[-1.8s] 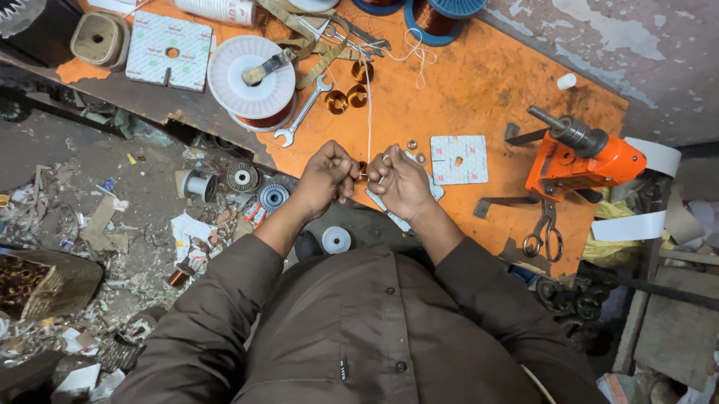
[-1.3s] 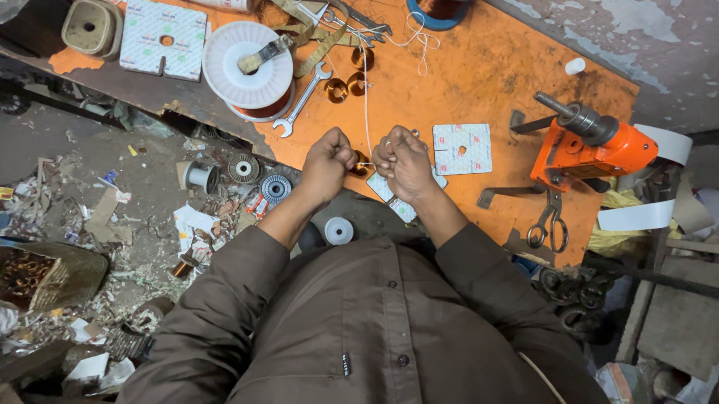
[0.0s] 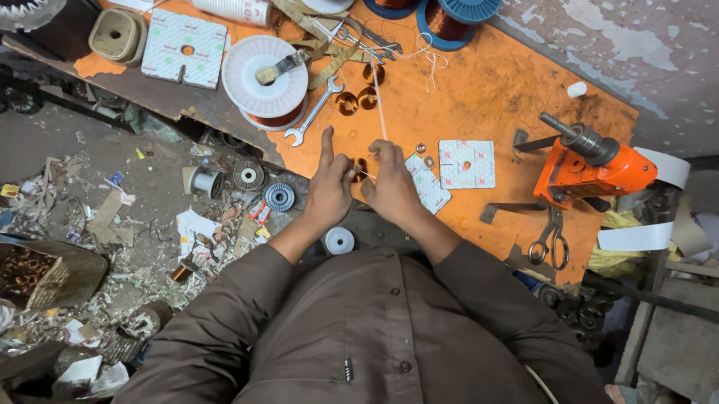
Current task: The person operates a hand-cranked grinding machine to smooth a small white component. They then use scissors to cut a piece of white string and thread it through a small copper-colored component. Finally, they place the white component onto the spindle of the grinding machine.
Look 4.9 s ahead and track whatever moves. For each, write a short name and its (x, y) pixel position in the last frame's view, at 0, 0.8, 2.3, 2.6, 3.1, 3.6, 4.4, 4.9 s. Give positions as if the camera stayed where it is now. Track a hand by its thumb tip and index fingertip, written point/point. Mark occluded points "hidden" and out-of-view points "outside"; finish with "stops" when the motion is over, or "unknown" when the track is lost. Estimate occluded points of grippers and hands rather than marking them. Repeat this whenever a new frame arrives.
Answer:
white string: (381, 112) (378, 117) (377, 117) (377, 118) (388, 114) (388, 114) (385, 121) (385, 134)
left hand: (349, 170)/(347, 167) (364, 171)/(345, 153) (368, 167)/(365, 162) (349, 160)/(349, 158) (353, 163)/(344, 165) (360, 156)/(361, 166) (374, 181)/(373, 180) (380, 202)/(380, 190)
right hand: (367, 178)/(375, 147) (368, 165)/(370, 167) (373, 169)/(374, 162) (375, 168)/(380, 167) (381, 168)/(391, 172) (409, 163)/(403, 175) (397, 192)/(396, 196) (381, 216)/(392, 205)

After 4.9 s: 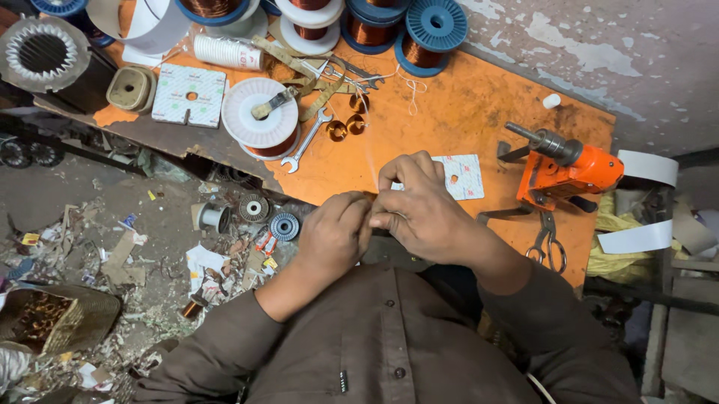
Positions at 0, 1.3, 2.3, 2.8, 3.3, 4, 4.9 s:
small copper wire coil: hidden (395, 226) (410, 221) (417, 219) (410, 222) (390, 206) (408, 177)
white string: (367, 151) (349, 155) (347, 155) (345, 159) (345, 160) (351, 159) (363, 145)
large metal scissors: (547, 233) (547, 233) (547, 233) (547, 233) (547, 233) (547, 233) (545, 251)
left hand: (370, 215)/(368, 203) (361, 209)/(360, 211) (395, 242)/(397, 214) (392, 228)/(387, 219) (393, 238)/(393, 209) (375, 224)/(374, 225) (388, 195)/(387, 196)
right hand: (369, 226)/(379, 216) (405, 223)/(396, 209) (420, 217)/(410, 204) (429, 210)/(416, 201) (420, 216)/(411, 202) (451, 216)/(454, 210) (521, 278)/(533, 273)

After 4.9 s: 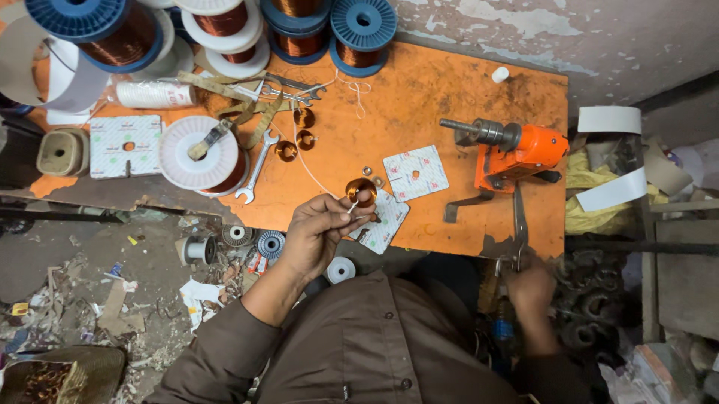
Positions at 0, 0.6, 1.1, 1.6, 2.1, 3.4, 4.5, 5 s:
small copper wire coil: (361, 193) (386, 190) (397, 195) (402, 196) (404, 200) (342, 176) (286, 112) (286, 112)
large metal scissors: (520, 230) (440, 285) (414, 262) (397, 251) (392, 252) (433, 243) (458, 234) (480, 240)
left hand: (344, 215)/(343, 216) (367, 223)/(365, 222) (380, 233)/(376, 234) (383, 235)/(380, 236) (384, 240)/(382, 240) (336, 213)/(340, 215) unknown
right hand: (502, 260)/(514, 253) (481, 331)/(464, 316) (464, 304)/(433, 289) (455, 285)/(422, 278) (455, 295)/(414, 280) (474, 292)/(439, 270) (456, 268)/(456, 268) (464, 275)/(462, 277)

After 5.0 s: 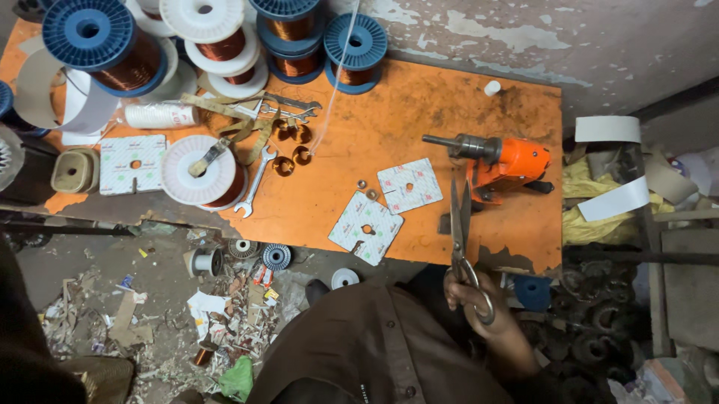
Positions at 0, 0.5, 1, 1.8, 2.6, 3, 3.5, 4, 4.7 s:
white string: hidden hidden (297, 184) (318, 152) stops
large metal scissors: (462, 252) (468, 255) (447, 253) (508, 232) stops
square printed card with hole and slot: (366, 228) (366, 228) (366, 228) (365, 229) (364, 173) (438, 133) (480, 118) (467, 143) (464, 141)
small white spacer ring: (372, 194) (372, 194) (372, 194) (372, 194) hidden hidden hidden hidden (410, 142)
right hand: (454, 287)/(454, 289) (457, 288)/(456, 287) (445, 292)/(454, 293) (486, 248)/(502, 252) (445, 259)/(452, 252) (457, 234)/(472, 220) (452, 199)/(473, 72) (453, 191)/(481, 66) (456, 191)/(480, 67)

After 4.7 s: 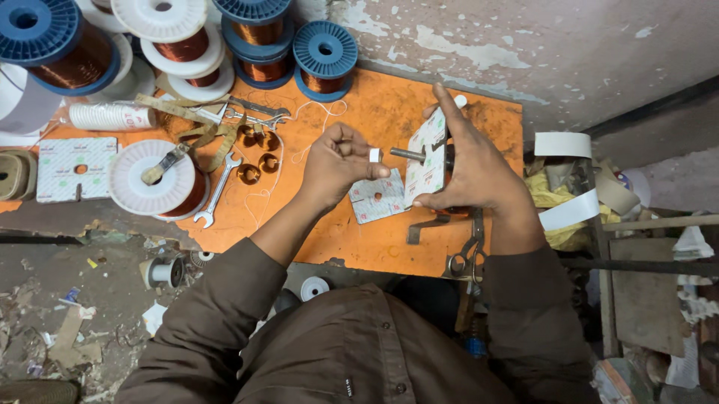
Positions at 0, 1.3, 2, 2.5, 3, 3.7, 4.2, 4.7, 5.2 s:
square printed card with hole and slot: (377, 196) (377, 196) (391, 195) (339, 215) (326, 226) (383, 144) (420, 141) (418, 141) (413, 156)
small white spacer ring: (374, 155) (412, 155) (421, 157) (421, 157) (421, 157) (421, 157) hidden hidden hidden
small metal nut: (329, 194) (329, 194) (329, 194) (329, 194) (329, 194) (329, 194) (329, 194) (329, 194) (341, 182)
left hand: (383, 171)/(364, 152) (407, 186)/(414, 144) (374, 199)/(378, 172) (350, 212)/(346, 199) (319, 232)/(320, 215) (378, 153)/(367, 136) (424, 179)/(416, 152) (426, 179)/(418, 151) (387, 174)/(382, 148)
right hand: (419, 204)/(442, 84) (422, 203)/(444, 83) (417, 203)/(444, 84) (415, 204)/(443, 86) (415, 203)/(443, 87) (409, 201)/(440, 87) (418, 198)/(438, 88) (418, 193)/(422, 96) (409, 203)/(420, 100)

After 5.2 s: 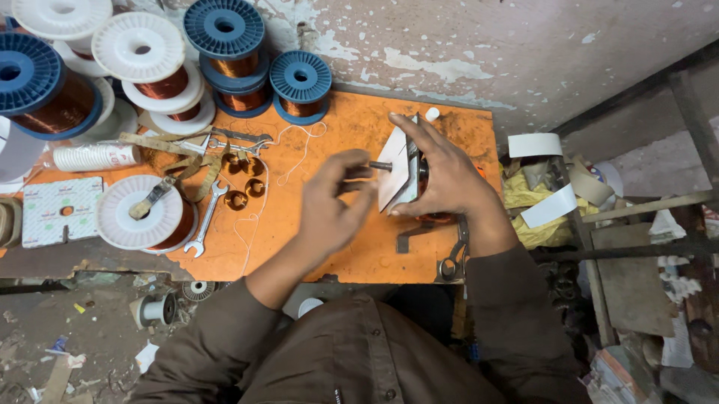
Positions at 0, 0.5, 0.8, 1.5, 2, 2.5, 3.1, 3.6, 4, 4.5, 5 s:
small metal nut: (330, 197) (342, 184) (350, 175) (369, 168) (372, 166) (374, 166) (374, 165) (375, 165) (381, 164) (382, 165) (386, 166)
left hand: (372, 186)/(364, 163) (325, 214)/(320, 208) (350, 182)/(353, 170) (368, 177)/(373, 162) (372, 177)/(372, 158) (377, 170)/(370, 153) (377, 158)/(376, 150) (371, 153)/(373, 157) (378, 152)/(381, 158) (383, 162)/(380, 146) (389, 180)/(386, 153)

